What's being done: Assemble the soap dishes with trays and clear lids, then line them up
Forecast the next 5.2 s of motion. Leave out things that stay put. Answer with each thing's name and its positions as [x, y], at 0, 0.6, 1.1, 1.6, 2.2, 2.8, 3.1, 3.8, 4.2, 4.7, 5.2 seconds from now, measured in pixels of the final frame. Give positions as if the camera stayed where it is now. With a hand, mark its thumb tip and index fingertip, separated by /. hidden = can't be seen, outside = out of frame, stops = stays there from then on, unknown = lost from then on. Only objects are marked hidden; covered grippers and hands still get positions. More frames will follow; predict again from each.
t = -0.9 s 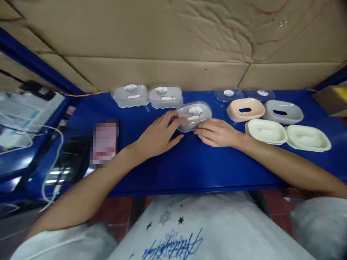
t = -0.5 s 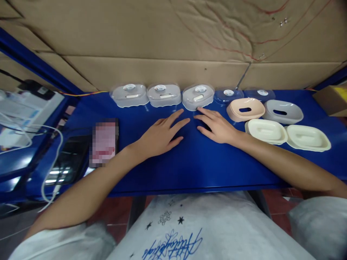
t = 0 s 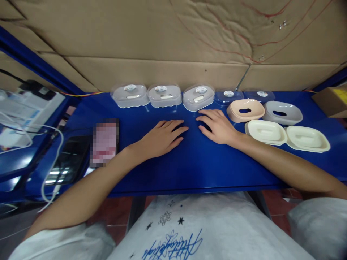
peach soap dish: [246, 110] [241, 110] [231, 113] [225, 111] [225, 111] [224, 112] [224, 113] [208, 133] [202, 137] [202, 140] [202, 140]
cream tray: [266, 132] [266, 132] [266, 132] [265, 129] [219, 134] [200, 136] [199, 139] [196, 144] [197, 149] hidden hidden
left hand: [182, 138]/[187, 129] [182, 138]/[188, 129] [182, 138]/[188, 129] [182, 138]/[187, 129] [188, 151]/[199, 142] [188, 149]/[187, 144] [185, 149]/[185, 146] [187, 149]/[188, 131] [189, 152]/[194, 126] [190, 154]/[195, 129] [189, 155]/[193, 130]
right hand: [200, 126]/[196, 121] [230, 121]/[234, 109] [230, 120]/[232, 109] [224, 130]/[226, 116] [215, 145]/[197, 139] [221, 124]/[218, 117] [221, 124]/[218, 117] [208, 150]/[201, 138] [204, 154]/[195, 142] [204, 157]/[193, 145] [204, 157]/[193, 146]

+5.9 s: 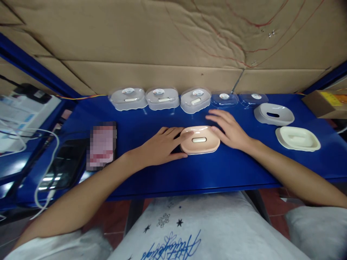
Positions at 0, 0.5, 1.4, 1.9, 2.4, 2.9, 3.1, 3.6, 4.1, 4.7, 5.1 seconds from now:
clear lid with sticker: [224, 99] [223, 106] [211, 122] [202, 136] stops
left hand: [187, 155]/[192, 134] [187, 154]/[193, 135] [188, 154]/[192, 134] [188, 155]/[189, 130] [189, 155]/[190, 129] [189, 155]/[189, 128] stops
right hand: [211, 129]/[204, 119] [219, 116]/[218, 107] [211, 137]/[210, 118] [205, 151]/[199, 134] [206, 152]/[199, 137] stops

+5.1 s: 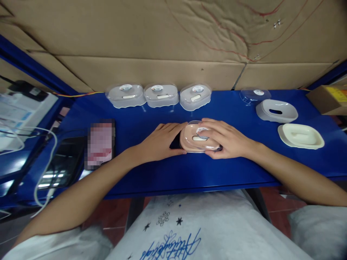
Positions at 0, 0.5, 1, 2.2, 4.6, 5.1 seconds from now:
peach soap dish: [200, 139] [200, 140] [202, 137] [228, 99] stops
clear lid with sticker: [201, 135] [200, 136] [202, 133] [229, 94] stops
cream tray: [301, 136] [301, 136] [301, 136] [301, 136] [301, 136] [294, 146]
left hand: [188, 151]/[188, 124] [188, 153]/[188, 128] [187, 149]/[188, 122] [185, 148]/[190, 134] stops
right hand: [205, 151]/[197, 135] [206, 152]/[196, 135] [207, 149]/[197, 136] [229, 111]/[230, 95] unknown

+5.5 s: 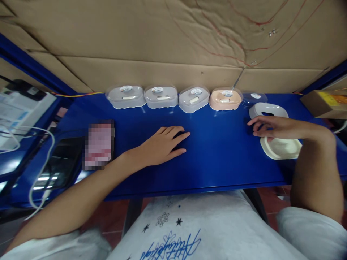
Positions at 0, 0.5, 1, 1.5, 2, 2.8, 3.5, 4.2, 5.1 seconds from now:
cream tray: [282, 147] [224, 134] [205, 139] [204, 140] [204, 140] [204, 140] [203, 140] [199, 142] [199, 143]
grey soap dish: [268, 113] [268, 113] [268, 113] [268, 113] [271, 114] [236, 117] [231, 118] [233, 116] [217, 131]
left hand: [185, 149]/[189, 134] [185, 149]/[190, 135] [187, 152]/[196, 135] [187, 153]/[194, 139] [187, 153]/[194, 139] [187, 153]/[194, 139] [187, 153]/[194, 139] [186, 157]/[188, 141] [189, 157]/[191, 123]
right hand: [256, 137]/[249, 127] [230, 141]/[219, 129] [210, 154]/[196, 140] [237, 112]/[234, 105] [243, 113]/[245, 109] [226, 129]/[219, 113] [223, 128]/[220, 122] [226, 129]/[225, 112] [216, 146]/[210, 123]

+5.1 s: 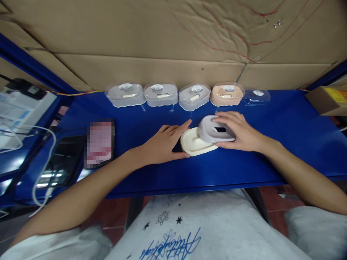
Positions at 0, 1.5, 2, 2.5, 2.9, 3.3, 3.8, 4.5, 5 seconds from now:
cream tray: [198, 142] [195, 153] hidden hidden hidden hidden hidden hidden hidden
grey soap dish: [218, 129] [204, 139] stops
left hand: [190, 156]/[191, 121] [189, 154]/[194, 130] [188, 154]/[194, 132] stops
right hand: [217, 144]/[211, 121] [211, 155]/[202, 141] [210, 155]/[201, 141] [210, 156]/[201, 142] [210, 156]/[200, 140] [214, 149]/[205, 130] [247, 100]/[267, 82] [234, 108]/[246, 93] [245, 103]/[245, 98]

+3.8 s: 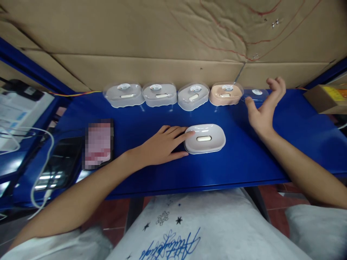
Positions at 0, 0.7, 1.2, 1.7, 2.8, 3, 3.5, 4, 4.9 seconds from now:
clear lid with sticker: [256, 95] [255, 96] [254, 100] [252, 105] [206, 134] [204, 135] stops
left hand: [187, 153]/[193, 134] [188, 153]/[193, 133] [188, 153]/[193, 133] [188, 152]/[193, 134] [189, 153]/[191, 126] stops
right hand: [246, 99]/[265, 81] [233, 107]/[244, 92] [244, 102]/[244, 97] [241, 111]/[252, 99] [212, 152]/[205, 125] [210, 154]/[202, 126] [210, 154]/[202, 125] [209, 155]/[199, 129] [208, 154]/[199, 129]

